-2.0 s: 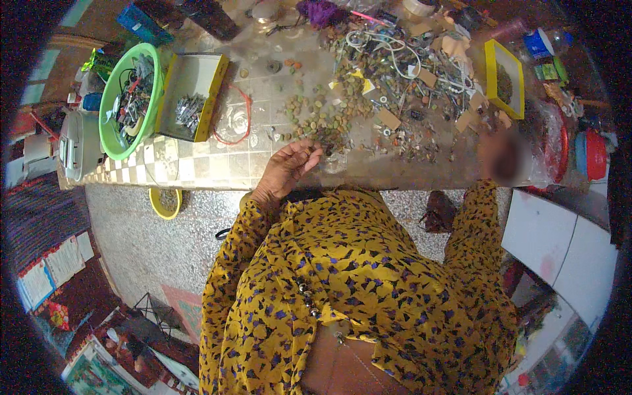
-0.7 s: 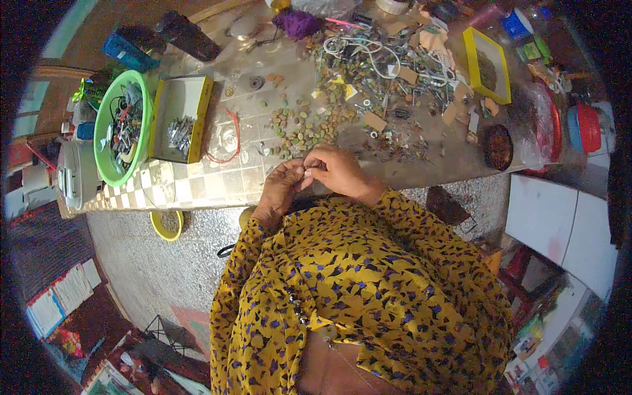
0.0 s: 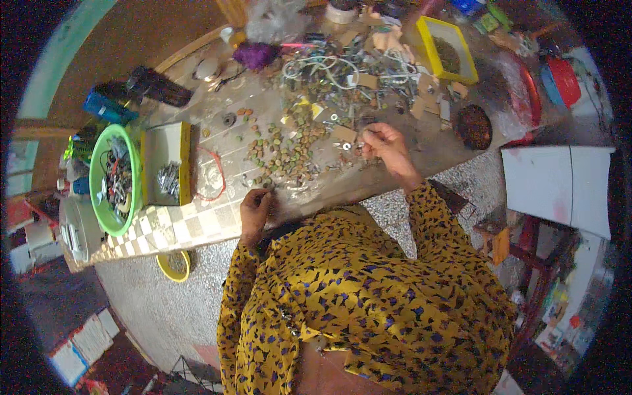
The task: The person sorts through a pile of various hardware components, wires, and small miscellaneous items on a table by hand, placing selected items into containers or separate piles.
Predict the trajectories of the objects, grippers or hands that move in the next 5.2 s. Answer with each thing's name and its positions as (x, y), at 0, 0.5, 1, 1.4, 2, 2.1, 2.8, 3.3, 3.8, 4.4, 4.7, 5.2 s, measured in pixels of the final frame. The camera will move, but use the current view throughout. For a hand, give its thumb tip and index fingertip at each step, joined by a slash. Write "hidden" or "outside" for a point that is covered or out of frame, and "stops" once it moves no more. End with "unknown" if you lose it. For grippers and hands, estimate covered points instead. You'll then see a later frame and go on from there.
small copper wire piece: (362, 145) (439, 128) (474, 126) hidden hidden hidden hidden hidden hidden hidden hidden hidden
small copper scrap: hidden hidden hidden hidden hidden hidden hidden (249, 97) (245, 106) (283, 186) (322, 158) (439, 127)
left hand: (269, 196)/(269, 193) (271, 198)/(267, 195) (273, 198)/(268, 196) (275, 197)/(270, 196) (278, 197)/(273, 195) (278, 196)/(273, 194) (279, 197)/(274, 195) (280, 197)/(275, 196) (281, 197)/(277, 196) (277, 186)/(281, 182) (273, 190)/(276, 185) (271, 191)/(275, 186)
right hand: (367, 135)/(364, 132) (446, 120)/(445, 120) (474, 121)/(476, 125) (474, 120)/(477, 125) (360, 76)/(360, 68) (310, 87)/(308, 77) (255, 112)/(252, 105) (249, 98)/(247, 93) (246, 110)/(246, 103) (288, 187)/(284, 181) (323, 155)/(324, 155) (444, 119)/(442, 116)

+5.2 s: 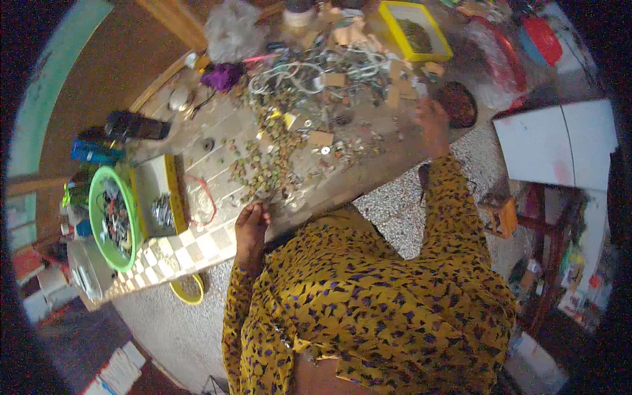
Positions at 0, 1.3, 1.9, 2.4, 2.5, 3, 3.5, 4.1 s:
small wire bit: hidden (279, 213) (285, 209) (318, 166) (345, 150) (451, 99) hidden hidden
left hand: (258, 207)/(261, 202) (275, 212)/(274, 210) (278, 214)/(277, 211) (275, 213)/(274, 211) (270, 213)/(270, 210) (260, 216)/(257, 213) stops
right hand: (422, 104)/(420, 101) (297, 187)/(294, 178) (287, 203)/(286, 201) (319, 160)/(317, 166) (346, 141)/(344, 144) (446, 97)/(446, 96) (443, 90)/(448, 89) (284, 148)/(278, 147)

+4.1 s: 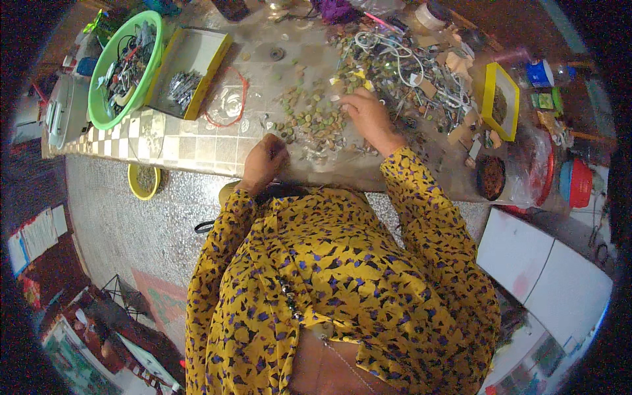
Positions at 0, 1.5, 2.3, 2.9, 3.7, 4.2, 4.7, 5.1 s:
small dark metal piece: hidden hidden (294, 163) (293, 154) (187, 85) (115, 83) hidden hidden
left hand: (284, 153)/(279, 147) (290, 154)/(287, 149) (293, 159)/(293, 160) (287, 154)/(291, 149) (179, 87)/(182, 79) (123, 84)/(123, 81) (124, 85)/(119, 76) (271, 67)/(272, 60)
right hand: (349, 107)/(344, 102) (355, 124)/(360, 116) (317, 133)/(317, 129) (317, 120)/(321, 113) (337, 133)/(337, 127) (346, 158)/(347, 155) (355, 143)/(353, 142) (353, 149)/(349, 149)

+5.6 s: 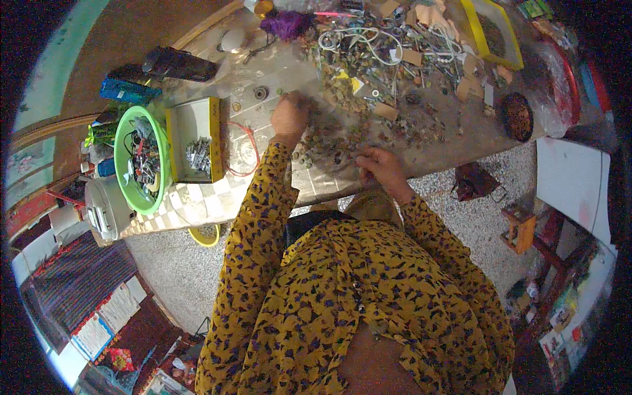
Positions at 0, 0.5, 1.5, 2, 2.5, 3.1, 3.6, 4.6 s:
small gray hardware piece: (294, 97) (279, 108) (204, 127) (139, 161) (138, 168) hidden hidden hidden
left hand: (308, 105)/(302, 100) (287, 110)/(284, 105) (202, 127)/(202, 123) (144, 159)/(141, 157) (146, 160)/(144, 159) (146, 159)/(145, 160) (204, 136)/(202, 131) (309, 137)/(307, 131)

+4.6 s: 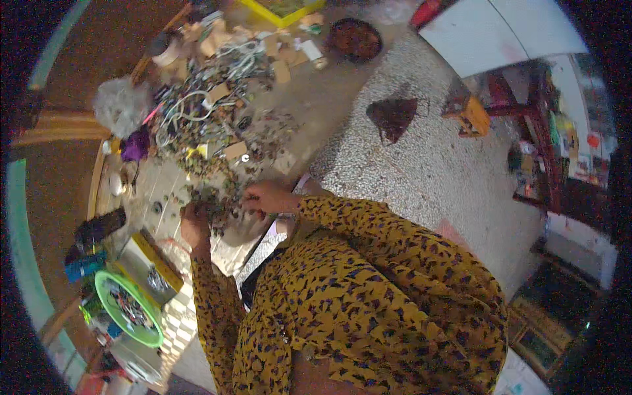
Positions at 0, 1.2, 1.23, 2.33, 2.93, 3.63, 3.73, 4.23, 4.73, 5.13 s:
small brass piece: (243, 202) (247, 207) (246, 207) (310, 13) outside hidden hidden hidden hidden hidden
left hand: (205, 207)/(201, 203) (189, 220)/(187, 219) (188, 221)/(187, 220) (221, 226)/(217, 220) (271, 207)/(267, 200) (270, 209)/(268, 202) (266, 215)/(265, 210) (244, 226)/(241, 224) (228, 229)/(218, 226) (232, 233)/(224, 231)
right hand: (246, 206)/(251, 205) (249, 210)/(251, 209) (249, 211)/(251, 208) (305, 11)/(306, 10) outside (267, 68)/(268, 63) (259, 107)/(259, 100) (247, 196)/(236, 191) (250, 201)/(239, 199) (250, 199)/(242, 196)

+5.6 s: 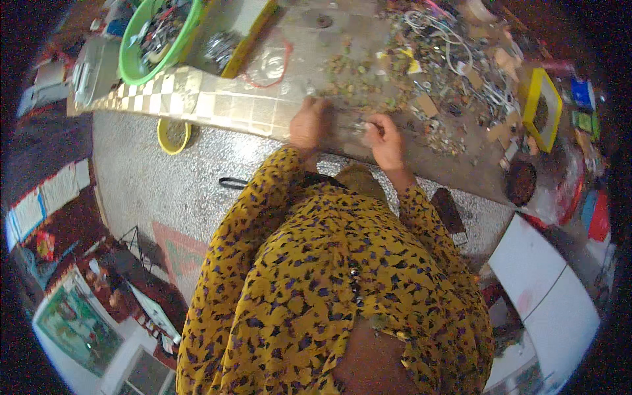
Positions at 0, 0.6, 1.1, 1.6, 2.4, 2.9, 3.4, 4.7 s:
small thin metal component: (364, 123) (354, 130) (345, 126) (326, 111) (292, 100) (312, 106) hidden hidden
left hand: (329, 118)/(327, 106) (330, 117)/(324, 109) (332, 120)/(330, 116) (321, 111)/(327, 114) (292, 100)/(297, 103) (269, 84)/(275, 87) (244, 71)/(247, 69) (314, 119)/(320, 99)
right hand: (368, 126)/(368, 120) (352, 129)/(353, 123) (347, 127)/(345, 121) (329, 110)/(326, 110) (292, 100)/(294, 92) (310, 111)/(313, 108) (309, 112)/(314, 109) (303, 113)/(308, 98)

